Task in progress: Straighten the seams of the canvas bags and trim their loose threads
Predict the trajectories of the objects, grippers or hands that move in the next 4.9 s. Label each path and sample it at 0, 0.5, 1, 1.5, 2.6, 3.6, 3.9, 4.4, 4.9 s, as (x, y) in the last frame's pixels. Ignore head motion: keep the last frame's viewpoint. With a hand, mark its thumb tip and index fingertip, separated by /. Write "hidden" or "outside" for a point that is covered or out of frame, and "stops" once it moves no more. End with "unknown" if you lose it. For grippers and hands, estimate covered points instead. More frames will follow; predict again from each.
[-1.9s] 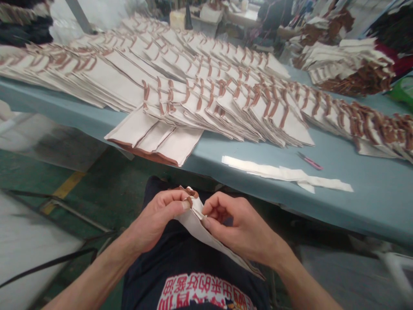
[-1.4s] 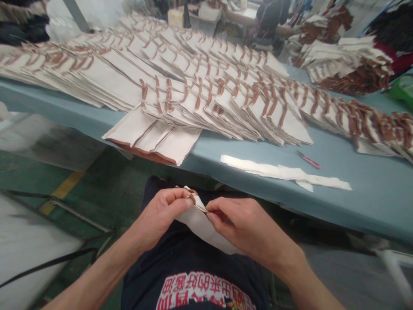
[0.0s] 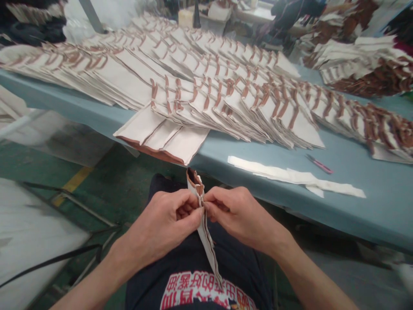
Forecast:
cream canvas bag with brown lining: (205, 226) (205, 229) (204, 232) (211, 233) (205, 236) (199, 234) (195, 232) (194, 235) (194, 229)
left hand: (201, 209)/(199, 220) (195, 208)/(194, 219) (206, 215)/(196, 222) (201, 218)/(197, 232) (194, 217)/(199, 207) (194, 213)/(190, 223) (197, 209)/(196, 220) (192, 217)/(186, 226) (201, 206)/(195, 218)
right hand: (207, 205)/(204, 215) (209, 205)/(209, 213) (210, 212)/(211, 220) (213, 211)/(214, 224) (212, 221)/(213, 235) (203, 216)/(206, 224) (199, 216)/(204, 224) (197, 220)/(203, 228) (199, 217)/(205, 225)

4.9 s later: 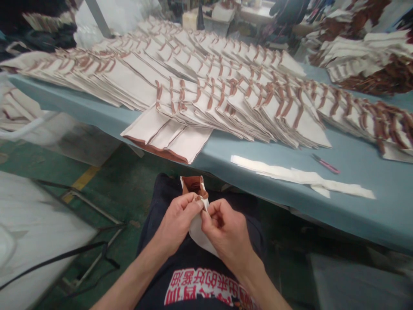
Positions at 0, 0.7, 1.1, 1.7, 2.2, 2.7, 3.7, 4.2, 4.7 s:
cream canvas bag with brown lining: (197, 225) (198, 221) (203, 222) (203, 215) (207, 204) (202, 196) (206, 201) (207, 205) (217, 218)
left hand: (204, 202)/(198, 214) (202, 200)/(198, 212) (208, 197)/(197, 212) (205, 195)/(202, 218) (209, 210)/(211, 221) (208, 203)/(214, 208) (209, 204)/(215, 210) (210, 208)/(212, 219) (209, 205)/(209, 219)
right hand: (202, 213)/(208, 222) (204, 213)/(207, 226) (207, 217)/(211, 228) (209, 217)/(217, 226) (216, 208)/(212, 209) (221, 204)/(217, 210) (218, 202)/(212, 206) (218, 209)/(215, 215) (219, 200)/(210, 195)

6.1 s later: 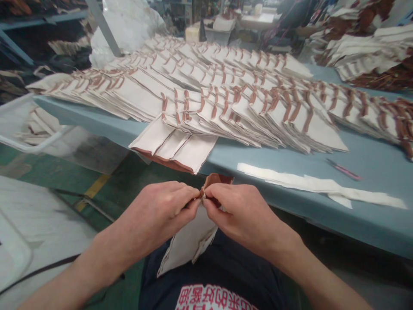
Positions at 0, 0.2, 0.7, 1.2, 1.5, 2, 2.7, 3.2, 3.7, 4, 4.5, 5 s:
cream canvas bag with brown lining: (194, 232) (193, 233) (192, 234) (189, 240) (190, 241) (192, 238) (208, 237) (208, 240) (195, 245) (193, 248) (189, 242) (189, 245)
left hand: (194, 201)/(195, 207) (189, 204)/(190, 211) (189, 204)/(188, 214) (186, 212)/(188, 220) (185, 208)/(181, 221) (200, 200)/(192, 212) (209, 200)/(205, 207) (212, 201)/(202, 206) (210, 213)/(197, 213) (204, 213)/(193, 220) (200, 204)/(194, 212) (203, 208)/(193, 215)
right hand: (207, 198)/(212, 211) (206, 200)/(208, 209) (206, 206)/(206, 215) (202, 211)/(205, 222) (202, 211)/(205, 221) (210, 207)/(210, 218) (216, 198)/(222, 194) (211, 197)/(217, 194) (203, 221)/(209, 204) (198, 222)/(207, 206) (199, 209)/(202, 201) (198, 211)/(203, 205)

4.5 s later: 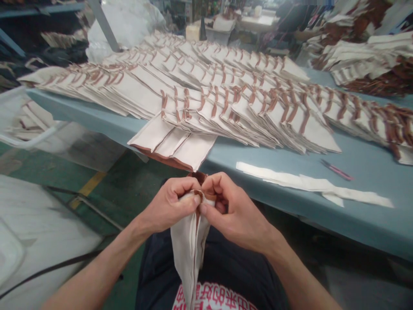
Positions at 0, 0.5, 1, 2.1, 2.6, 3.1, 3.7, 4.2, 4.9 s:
cream canvas bag with brown lining: (190, 237) (190, 239) (192, 235) (212, 214) (213, 219) (225, 215) (224, 210) (223, 211) (229, 209)
white fabric strip: (297, 182) (297, 182) (297, 182) (297, 182) (297, 182) (297, 182) (292, 175) (295, 176) (337, 167)
left hand: (200, 200)/(194, 207) (203, 204)/(193, 210) (200, 199)/(195, 207) (209, 187)/(198, 203) unknown
right hand: (199, 205)/(202, 197) (198, 207)/(204, 200) (197, 203)/(198, 193) (207, 189)/(209, 178) (223, 226)/(223, 213) (277, 187)/(277, 187) (244, 164)/(242, 168) (248, 160)/(246, 168) (396, 150)/(386, 152)

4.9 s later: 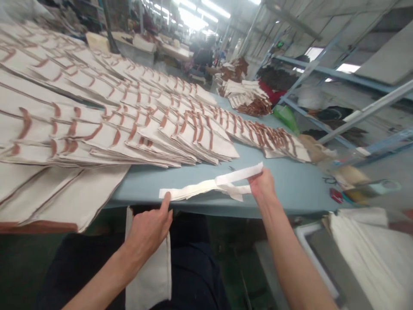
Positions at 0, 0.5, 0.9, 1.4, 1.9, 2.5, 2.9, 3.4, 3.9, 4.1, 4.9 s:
cream canvas bag with brown lining: (150, 263) (151, 261) (148, 289) outside outside outside outside outside outside outside outside
white fabric strip: (239, 174) (226, 187) (197, 214) (121, 237) (112, 260) (126, 244) (110, 297) (104, 303) (107, 301) (108, 301) (104, 303)
left hand: (168, 212)/(168, 194) (168, 210)/(167, 193) (155, 219)/(161, 206) (130, 242)/(136, 219) (125, 260)/(132, 274) (77, 276)/(95, 300) outside (70, 299)/outside (74, 293)/outside (77, 289)/outside (87, 304)/(98, 298)

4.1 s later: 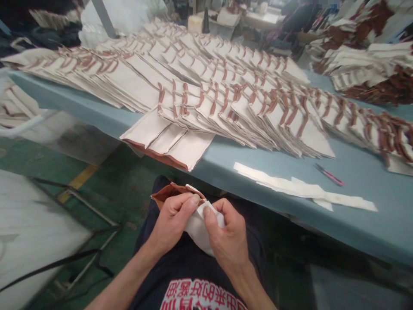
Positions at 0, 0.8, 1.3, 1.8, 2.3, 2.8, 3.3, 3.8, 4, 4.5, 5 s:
cream canvas bag with brown lining: (196, 224) (195, 228) (193, 224) (195, 225) (194, 225) (197, 224) (205, 237) (201, 242) (205, 238) (183, 262) (193, 253)
white fabric strip: (212, 215) (208, 215) (201, 221) (201, 223) (200, 222) (203, 225) (213, 238) (208, 242) (212, 238) (191, 275) (189, 272)
left hand: (200, 197)/(200, 216) (201, 210)/(203, 211) (199, 214)/(203, 219) (199, 212)/(201, 217) (196, 215)/(198, 218) (199, 211)/(203, 217) (206, 211)/(207, 217) (205, 206)/(199, 220) (206, 205)/(202, 219) (197, 219)/(198, 236) (190, 225)/(206, 230)
right hand: (207, 208)/(211, 222) (205, 206)/(209, 220) (204, 208)/(207, 223) (206, 206)/(211, 225) (203, 209)/(210, 226) (208, 201)/(211, 217) (205, 210)/(208, 219) (204, 228)/(204, 222) (213, 224)/(213, 218) (180, 233)/(196, 216) (207, 210)/(226, 233)

